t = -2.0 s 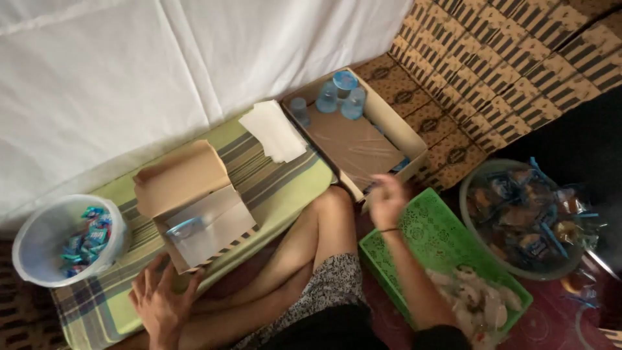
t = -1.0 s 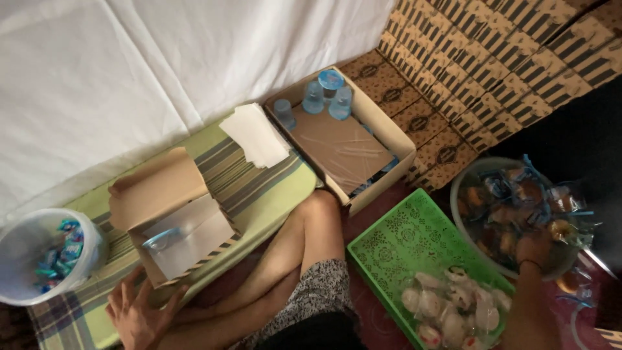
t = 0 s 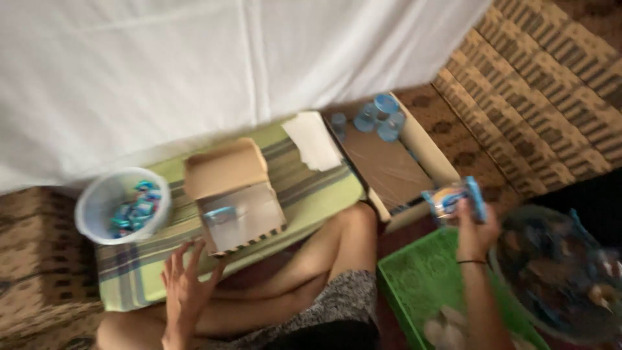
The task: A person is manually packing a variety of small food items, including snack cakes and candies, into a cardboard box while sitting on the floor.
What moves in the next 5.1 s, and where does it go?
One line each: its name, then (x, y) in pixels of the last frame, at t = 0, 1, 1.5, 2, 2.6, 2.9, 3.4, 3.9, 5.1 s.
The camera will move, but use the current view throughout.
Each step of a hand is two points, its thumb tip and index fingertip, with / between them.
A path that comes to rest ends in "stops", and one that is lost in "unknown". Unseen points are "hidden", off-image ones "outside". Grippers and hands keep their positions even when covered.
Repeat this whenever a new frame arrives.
blue Susu Vanila bun packet: (454, 202) (237, 266) (246, 273) (234, 267) (248, 259) (250, 267) (251, 270) (252, 263) (240, 200)
left hand: (222, 266)/(202, 240) (186, 268)/(201, 282) (206, 262)/(221, 261) (181, 263)/(195, 252) (221, 289)/(223, 271) (208, 282)/(217, 267) (198, 279)/(209, 291) (230, 280)/(224, 258) (231, 222)/(204, 184)
right hand: (464, 204)/(469, 203) (228, 250)/(219, 247) (238, 243)/(226, 247) (217, 289)/(223, 279) (251, 275)/(247, 257) (251, 279)/(252, 270) (250, 256)/(245, 242) (254, 254)/(249, 241) (243, 213)/(240, 178)

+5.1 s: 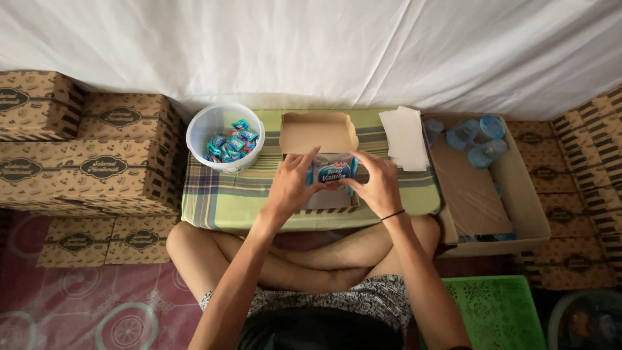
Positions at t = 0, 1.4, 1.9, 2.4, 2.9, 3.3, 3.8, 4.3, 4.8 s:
wrapped white and red cupcake: hidden hidden hidden hidden hidden (486, 336) (488, 299) (426, 262) (325, 256)
left hand: (326, 188)/(318, 145) (330, 181)/(324, 163) (284, 199)/(279, 181) (300, 222)/(290, 183) (302, 219)/(288, 185) (303, 220)/(289, 184) (298, 220)/(287, 185) (328, 256)/(315, 219) (320, 261)/(314, 241)
right hand: (338, 183)/(349, 151) (347, 186)/(345, 163) (361, 186)/(360, 171) (452, 254)/(446, 249) outside (473, 334)/(480, 324) (473, 305)/(495, 285) (439, 273)/(430, 250) (344, 246)/(332, 245)

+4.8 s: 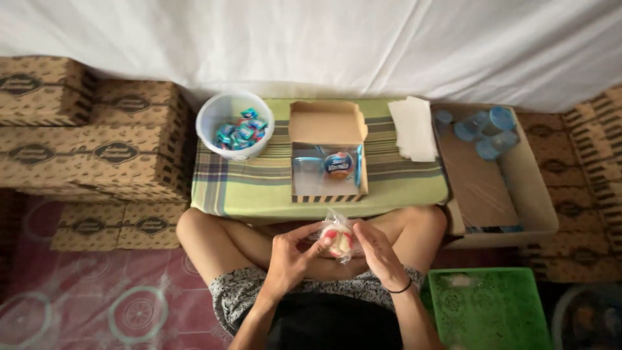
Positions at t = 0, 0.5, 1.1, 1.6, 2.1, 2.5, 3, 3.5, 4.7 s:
wrapped white and red cupcake: (336, 239) (334, 248) (331, 217) (333, 234) stops
left hand: (333, 243)/(326, 224) (320, 235)/(319, 235) (311, 221)/(312, 206) (322, 229)/(319, 226) (319, 219)/(322, 223) (336, 229)/(335, 226) (334, 228)/(333, 225) (329, 227)/(332, 225) (326, 215)/(329, 217)
right hand: (356, 230)/(343, 230) (347, 220)/(350, 211) (345, 235)/(347, 218) (352, 231)/(344, 220) (334, 233)/(333, 220) (344, 232)/(343, 221) (344, 229)/(340, 226) (348, 227)/(343, 222) (350, 222)/(338, 221)

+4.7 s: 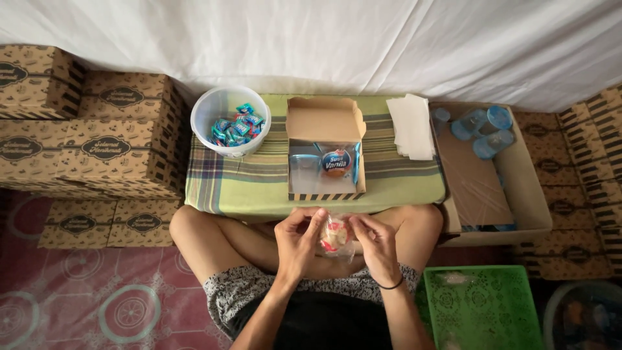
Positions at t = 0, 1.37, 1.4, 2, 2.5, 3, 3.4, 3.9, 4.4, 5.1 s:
wrapped white and red cupcake: (334, 234) (342, 220) (341, 219) (338, 237) (334, 229) (336, 237) (335, 233) (327, 227) (334, 223) (340, 214)
left hand: (325, 212)/(327, 214) (333, 222)/(327, 214) (332, 221)/(326, 215) (330, 232)/(324, 221) (321, 219)/(331, 225) (313, 211)/(327, 231) (330, 221)/(337, 221) (313, 210)/(323, 225) (318, 205)/(327, 211) (325, 194)/(325, 187)
right hand: (348, 219)/(336, 218) (369, 204)/(356, 207) (368, 205)/(356, 207) (334, 213)/(335, 211) (343, 205)/(342, 206) (348, 208)/(344, 209) (348, 209)/(343, 208) (348, 223)/(337, 204) (351, 222)/(340, 205) (362, 206)/(349, 196)

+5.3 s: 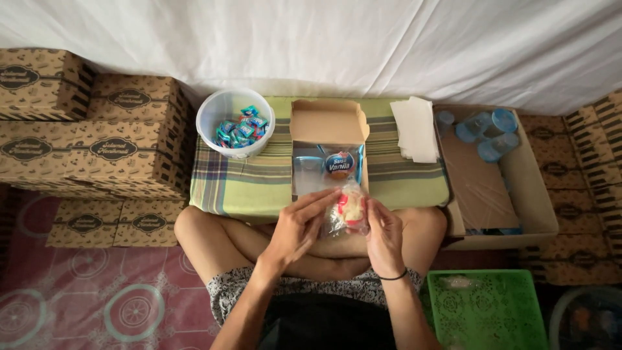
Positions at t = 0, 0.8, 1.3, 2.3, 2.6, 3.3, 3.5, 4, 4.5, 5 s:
wrapped white and red cupcake: (350, 208) (340, 205) (349, 158) (344, 183) (342, 182) stops
left hand: (326, 208)/(343, 197) (333, 219)/(305, 200) (345, 176)/(330, 168) (329, 187)/(343, 167) (335, 194)/(345, 174) (320, 184)/(334, 165) (285, 145)/(291, 130) (228, 107)/(233, 113) (226, 109)/(235, 97) (306, 194)/(305, 183)
right hand: (371, 203)/(359, 195) (341, 224)/(350, 194) (350, 179)/(361, 152) (359, 194)/(355, 175) (356, 189)/(351, 174) (351, 184)/(348, 168) (376, 152)/(374, 142) (371, 166)/(373, 152) (381, 162)/(378, 153) (323, 196)/(325, 176)

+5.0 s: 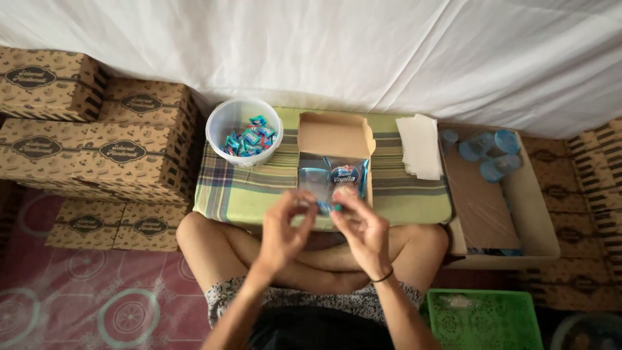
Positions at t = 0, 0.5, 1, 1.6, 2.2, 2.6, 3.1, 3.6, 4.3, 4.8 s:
patterned cardboard snack box: (335, 165) (335, 165) (335, 165) (335, 165) (335, 165) (335, 165) (335, 165) (335, 165) (341, 187) (339, 188)
small blue wrapped candy: (328, 206) (334, 232) (330, 232) (333, 218) (333, 219) (322, 194) (322, 171) hidden hidden hidden
left hand: (318, 210)/(318, 199) (332, 233)/(332, 227) (330, 232)/(327, 229) (328, 223)/(323, 206) (339, 231)/(331, 213) (321, 191)/(322, 192) (318, 166)/(318, 165) (306, 154)/(299, 137) (302, 185)/(302, 159) (302, 210)/(307, 186)
right hand: (334, 213)/(336, 194) (342, 245)/(345, 233) (337, 237)/(344, 213) (342, 224)/(341, 220) (343, 226)/(345, 220) (344, 207)/(342, 200) (359, 204)/(356, 196) (385, 156)/(386, 149) (377, 190)/(379, 164) (375, 215)/(376, 188)

